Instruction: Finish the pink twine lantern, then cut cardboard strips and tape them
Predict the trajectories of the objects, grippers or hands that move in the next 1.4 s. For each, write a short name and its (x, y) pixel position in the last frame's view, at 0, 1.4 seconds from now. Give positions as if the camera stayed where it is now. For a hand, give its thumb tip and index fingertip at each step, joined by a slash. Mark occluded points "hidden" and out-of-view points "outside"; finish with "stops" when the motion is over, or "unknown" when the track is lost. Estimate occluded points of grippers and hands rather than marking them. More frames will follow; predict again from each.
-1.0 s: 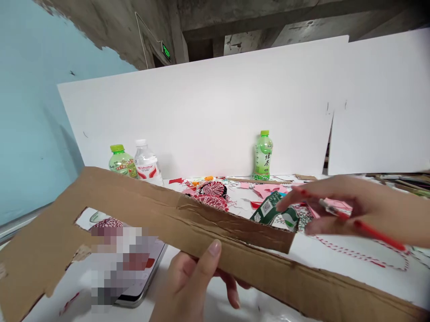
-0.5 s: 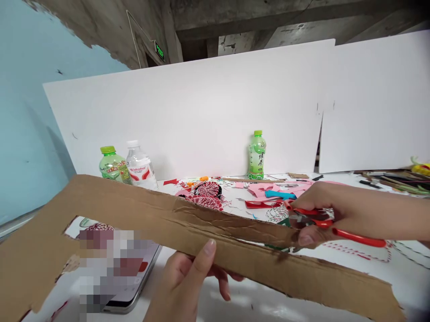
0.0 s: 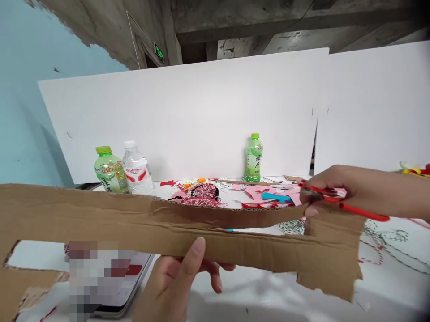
large brown cardboard sheet: (138, 225) (134, 238)
red-handled scissors: (339, 203) (260, 266)
left hand: (203, 236)/(216, 271) (230, 265)/(233, 309)
right hand: (303, 209)/(321, 212) (252, 266)/(239, 254)

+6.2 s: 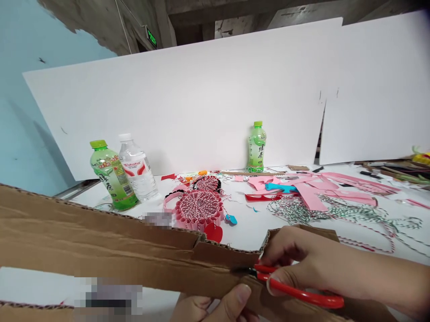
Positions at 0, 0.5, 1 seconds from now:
right hand: (262, 285)/(272, 294) (255, 285)/(266, 301) (250, 280)/(259, 283)

